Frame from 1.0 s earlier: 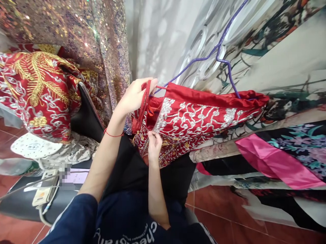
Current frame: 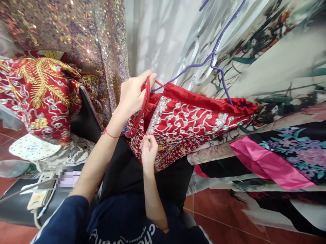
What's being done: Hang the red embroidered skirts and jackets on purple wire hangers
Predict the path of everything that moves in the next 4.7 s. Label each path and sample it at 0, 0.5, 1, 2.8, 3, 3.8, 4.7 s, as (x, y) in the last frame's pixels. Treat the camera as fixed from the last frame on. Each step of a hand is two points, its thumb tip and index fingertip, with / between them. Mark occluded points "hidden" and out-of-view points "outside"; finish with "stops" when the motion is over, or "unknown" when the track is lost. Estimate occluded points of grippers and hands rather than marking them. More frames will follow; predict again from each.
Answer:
red embroidered skirt: (183, 125) (178, 126) (175, 128) (168, 124) (168, 122) (170, 111) (171, 117)
left hand: (158, 75)/(152, 90) (156, 62)/(155, 79) (182, 96)/(166, 92) (154, 80)/(154, 82) (152, 80)/(151, 81) (144, 64)/(144, 68) (148, 74)/(147, 81)
right hand: (144, 135)/(144, 142) (140, 135)/(139, 139) (139, 133)/(138, 136) (219, 103)/(217, 100) (224, 104)/(222, 107) (238, 77)/(235, 77) (129, 118)/(130, 121)

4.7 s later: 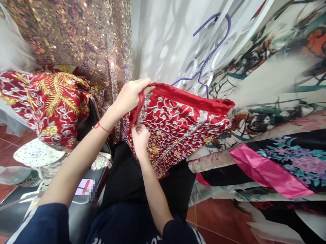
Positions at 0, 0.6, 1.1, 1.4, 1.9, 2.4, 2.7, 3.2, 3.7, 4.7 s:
red embroidered skirt: (173, 125) (174, 127) (175, 128) (175, 128) (175, 131) (172, 130) (173, 128) (174, 130) (167, 132) (165, 134)
left hand: (154, 88)/(152, 93) (154, 89)/(152, 94) (154, 90)/(153, 95) (155, 91)/(153, 95) (135, 136)/(132, 132) (134, 143)/(132, 139) (138, 135)/(140, 135) (142, 137)/(139, 133) (140, 82)/(137, 88) (135, 85)/(139, 74)
right hand: (133, 126)/(133, 129) (134, 129)/(134, 132) (135, 128)/(134, 130) (136, 127)/(134, 129) (137, 127)/(136, 130) (137, 131)/(135, 134) (137, 131)/(136, 133) (146, 122)/(144, 126) (227, 122)/(224, 129) (172, 127)/(181, 110)

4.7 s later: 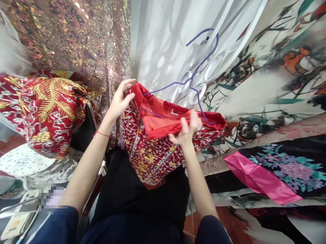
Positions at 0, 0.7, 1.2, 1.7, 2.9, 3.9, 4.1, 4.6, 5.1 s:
red embroidered skirt: (162, 141) (157, 139) (158, 140) (157, 142) (167, 138) (171, 136) (172, 136) (174, 137) (175, 137)
left hand: (134, 93)/(138, 82) (140, 100)/(143, 97) (148, 105)/(149, 98) unknown
right hand: (169, 134)/(178, 118) (154, 104)/(143, 100) (161, 84)/(158, 87) (131, 87)/(123, 72) (145, 127)/(143, 129) (147, 127)/(145, 130) (147, 127)/(147, 132) (149, 128)/(148, 132) (149, 128)/(147, 130)

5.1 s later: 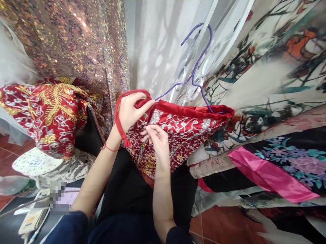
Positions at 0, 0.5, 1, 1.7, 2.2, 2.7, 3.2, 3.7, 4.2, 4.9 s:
red embroidered skirt: (173, 134) (173, 134) (173, 134) (169, 131) (171, 128) (168, 125) (169, 125) (170, 127) stops
left hand: (153, 103)/(146, 104) (143, 133)/(142, 134) (142, 134)/(142, 136) (147, 154)/(147, 153) (151, 153)/(150, 152) (147, 153)/(147, 151) (144, 152)/(144, 152) (137, 149)/(138, 149) (145, 154)/(143, 159) (143, 143)/(146, 144)
right hand: (147, 126)/(145, 129) (145, 128)/(143, 130) (148, 118)/(146, 120) (149, 148)/(146, 149) (151, 154)/(154, 162) (148, 159)/(145, 160) (146, 158)/(143, 159) (152, 156)/(151, 153) (153, 155)/(150, 153) (145, 153)/(144, 157)

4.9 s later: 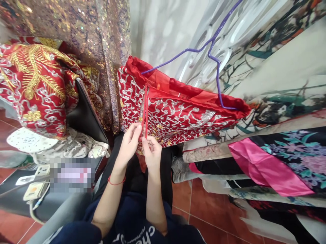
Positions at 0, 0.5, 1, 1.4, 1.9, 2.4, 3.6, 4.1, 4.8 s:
red embroidered skirt: (172, 112) (171, 113) (171, 113) (164, 119) (174, 118) (175, 121) (161, 118) (163, 122) (160, 126)
left hand: (141, 127)/(144, 129) (139, 136)/(132, 124) (116, 126)/(119, 124) (5, 76)/(21, 71) (140, 103)/(137, 92) (142, 105)/(146, 100) (121, 84)/(121, 86) (126, 96)/(133, 98) (148, 107)/(142, 105)
right hand: (143, 138)/(141, 142) (146, 138)/(143, 142) (153, 137)/(151, 135) (202, 113)/(199, 113) (156, 106)/(151, 106) (142, 104)/(143, 105) (172, 88)/(165, 89) (152, 106)/(149, 109) (149, 100)/(140, 99)

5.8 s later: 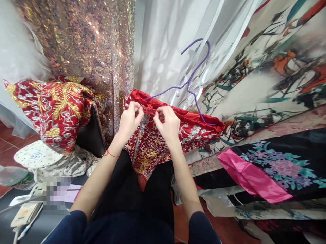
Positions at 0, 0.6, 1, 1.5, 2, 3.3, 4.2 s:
red embroidered skirt: (159, 136) (160, 133) (161, 134) (164, 131) (160, 129) (140, 142) (140, 142)
red jacket with gold embroidery: (55, 110) (55, 110) (55, 110) (55, 110) (55, 110) (55, 110) (62, 112)
left hand: (142, 109)/(141, 110) (131, 102)/(131, 103) (130, 102)/(136, 94) (134, 91)/(137, 89) (137, 87)/(139, 88) (96, 141)/(101, 138) (68, 126)/(67, 122)
right hand: (158, 112)/(156, 114) (172, 113)/(169, 114) (185, 117)/(184, 114) (222, 119)/(223, 122) (201, 111)/(203, 108) (96, 130)/(81, 116) (59, 73)/(70, 79)

